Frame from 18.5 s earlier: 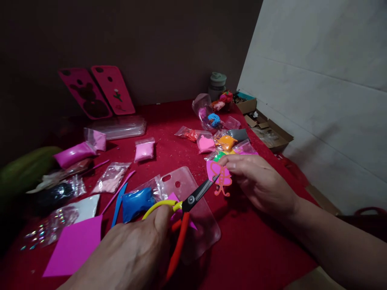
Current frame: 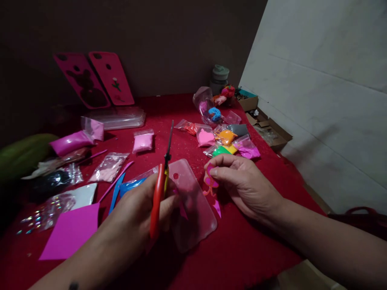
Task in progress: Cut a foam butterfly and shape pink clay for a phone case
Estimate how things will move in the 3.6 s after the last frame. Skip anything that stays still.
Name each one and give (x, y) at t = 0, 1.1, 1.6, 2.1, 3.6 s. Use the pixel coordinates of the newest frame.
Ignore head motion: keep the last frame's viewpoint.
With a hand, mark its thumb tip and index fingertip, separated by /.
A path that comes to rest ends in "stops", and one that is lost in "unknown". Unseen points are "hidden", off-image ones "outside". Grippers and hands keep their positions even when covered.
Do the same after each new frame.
red and yellow handled scissors: (165, 171) (165, 164) (183, 187) (184, 190) (158, 171)
pink and orange foam butterfly: (210, 182) (206, 205) (219, 170) (220, 175) (205, 197)
left hand: (183, 195)/(175, 202) (202, 202)/(190, 187) (178, 216)/(177, 220) (155, 223)/(168, 223) (185, 202)/(184, 190)
right hand: (206, 172)/(208, 170) (195, 209)/(196, 190) (209, 173)/(212, 168) (214, 164)/(217, 163) (195, 203)/(192, 173)

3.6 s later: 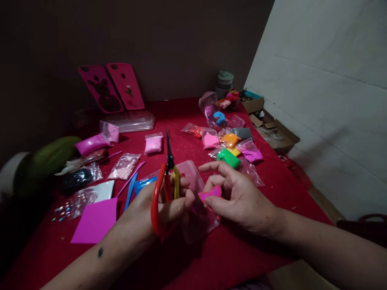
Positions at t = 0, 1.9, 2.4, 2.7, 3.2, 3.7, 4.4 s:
red and yellow handled scissors: (169, 171) (195, 195) (196, 195) (196, 195) (195, 195) (194, 195) hidden
pink and orange foam butterfly: (210, 195) (221, 178) (219, 182) stops
left hand: (192, 198)/(191, 188) (174, 225)/(183, 224) (173, 224)/(184, 223) (174, 224)/(184, 221) (178, 221)/(185, 221) (180, 223)/(183, 226) unknown
right hand: (201, 199)/(198, 173) (218, 171)/(223, 168) (216, 174)/(222, 171) (217, 175)/(222, 171) (215, 173)/(221, 169) stops

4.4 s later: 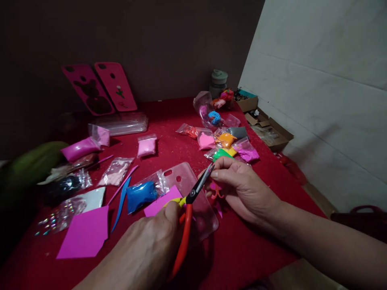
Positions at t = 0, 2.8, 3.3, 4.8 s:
pink and orange foam butterfly: (215, 185) (218, 165) stops

